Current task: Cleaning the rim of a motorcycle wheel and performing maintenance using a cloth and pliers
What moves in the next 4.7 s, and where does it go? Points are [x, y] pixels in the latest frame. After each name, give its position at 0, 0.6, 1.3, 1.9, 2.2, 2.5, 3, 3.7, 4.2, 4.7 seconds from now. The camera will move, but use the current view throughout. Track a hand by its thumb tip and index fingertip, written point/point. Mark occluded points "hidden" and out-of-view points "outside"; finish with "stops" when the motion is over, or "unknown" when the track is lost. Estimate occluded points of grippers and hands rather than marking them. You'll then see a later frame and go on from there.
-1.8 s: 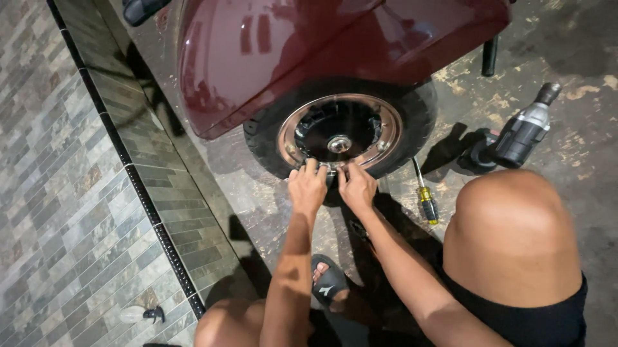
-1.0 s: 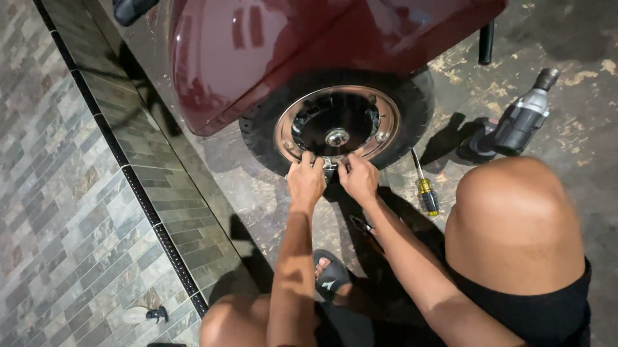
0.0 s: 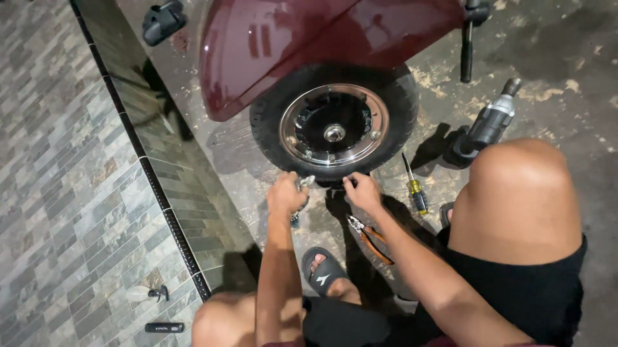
patterned cleaning cloth: [300, 196] [301, 206] [315, 192] [307, 187] [306, 188] [308, 188] [311, 194] [321, 199] [327, 196] [315, 198]
left hand: [305, 191]/[296, 184] [297, 191]/[296, 188] [311, 178]/[316, 184] [296, 171]/[283, 177] [298, 170]/[286, 176] [303, 172]/[291, 178] [307, 171]/[297, 180] [319, 175]/[307, 187] [328, 180]/[322, 183] [315, 184]/[317, 181]
right hand: [346, 180]/[348, 182] [322, 153]/[323, 147] [325, 197]/[317, 174] [313, 184]/[314, 162] [314, 184]/[313, 162] [313, 183]/[315, 163] [319, 184]/[316, 161] [330, 182]/[331, 166] [336, 181]/[340, 167] [319, 180]/[330, 175]

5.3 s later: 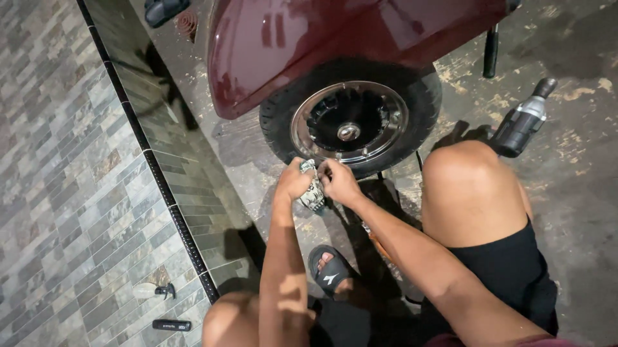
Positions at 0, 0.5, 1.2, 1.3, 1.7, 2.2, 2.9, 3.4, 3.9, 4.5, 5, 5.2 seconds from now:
patterned cleaning cloth: [311, 190] [318, 199] [318, 184] [317, 185] [319, 158] [319, 156] [308, 181] [310, 170] [300, 167] [296, 167] [313, 172] [310, 171]
left hand: [315, 172]/[307, 164] [323, 183]/[315, 185] [316, 171]/[308, 171] [316, 170]/[307, 164] [316, 167]/[314, 156] [320, 161]/[311, 157] [288, 154]/[282, 154] [275, 142]/[257, 132] [274, 139]/[256, 132] [277, 148]/[255, 135] [278, 154]/[254, 140] [279, 148]/[257, 134]
right hand: [320, 177]/[320, 172] [327, 172]/[322, 170] [327, 169]/[323, 165] [324, 174]/[322, 166] [322, 162]/[322, 157] [324, 161]/[325, 159] [319, 171]/[313, 163] [313, 171]/[318, 150] [300, 184]/[313, 158] [306, 178]/[306, 153] [321, 183]/[321, 160] [319, 182]/[315, 159]

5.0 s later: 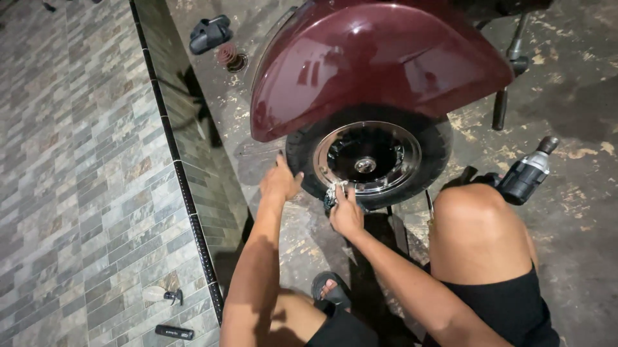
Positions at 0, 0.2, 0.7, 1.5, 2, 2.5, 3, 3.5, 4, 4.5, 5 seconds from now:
patterned cleaning cloth: [333, 194] [331, 192] [327, 184] [344, 192] [401, 222] [403, 235] [392, 246] stops
scooter wheel with chrome rim: [367, 158] [365, 159] [366, 156] [363, 153] [364, 143] [363, 142] [363, 146] [365, 155] stops
left hand: [299, 176]/[278, 161] [301, 170]/[282, 156] [302, 169]/[283, 150] [301, 167]/[281, 151] [307, 173]/[278, 149] [307, 169]/[279, 144] [308, 153]/[276, 147] [315, 144]/[281, 140] [316, 143]/[282, 136] stops
right hand: [335, 208]/[337, 186] [334, 206]/[332, 185] [327, 200]/[326, 178] [352, 211]/[344, 188] [401, 192]/[402, 196] [395, 228]/[407, 230] [357, 168]/[375, 166] [356, 167]/[374, 179] [358, 165]/[374, 178] [365, 160]/[360, 177] [371, 155]/[357, 171]

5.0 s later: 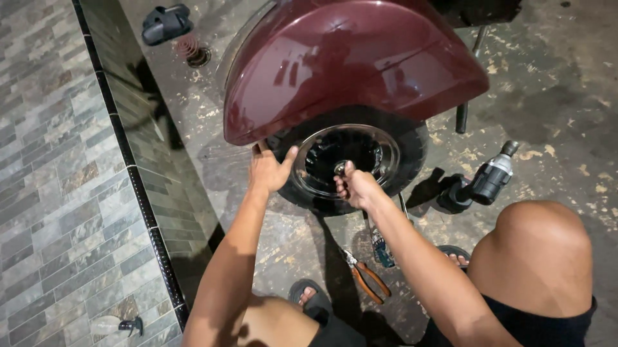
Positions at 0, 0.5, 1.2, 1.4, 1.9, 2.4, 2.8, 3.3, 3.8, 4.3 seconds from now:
patterned cleaning cloth: [381, 248] [381, 248] [381, 248] [381, 248] [381, 248] [384, 234] [376, 188] [349, 172] [344, 172] [354, 180]
left hand: [298, 146]/[263, 137] [299, 147]/[263, 138] [303, 143]/[270, 141] [304, 145]/[270, 137] [303, 149]/[269, 149] [301, 149]/[267, 143] [303, 145]/[272, 156] stops
right hand: [350, 159]/[336, 175] [347, 160]/[340, 172] [416, 155]/[423, 155] [412, 158]/[424, 156] [383, 211]/[388, 207] [376, 214]/[383, 212] [381, 169]/[390, 159] [352, 166]/[357, 149] [357, 167]/[355, 137] [355, 167]/[355, 147]

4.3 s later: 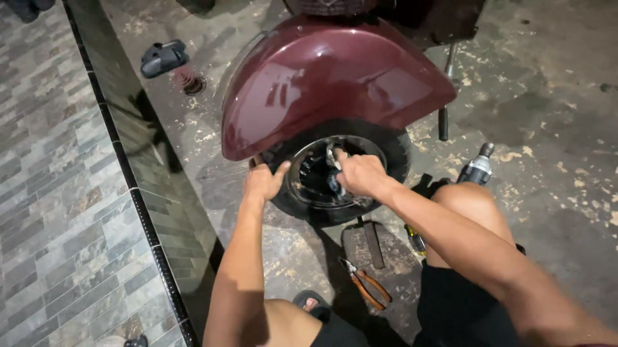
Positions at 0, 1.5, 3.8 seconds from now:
patterned cleaning cloth: [335, 169] [590, 246] [555, 281]
scooter wheel with chrome rim: [336, 173] [317, 166] [317, 166]
left hand: [291, 162]/[264, 173] [466, 204]/[451, 200] [460, 184]/[435, 177]
right hand: [343, 178]/[342, 160] [598, 260]/[549, 233] unknown

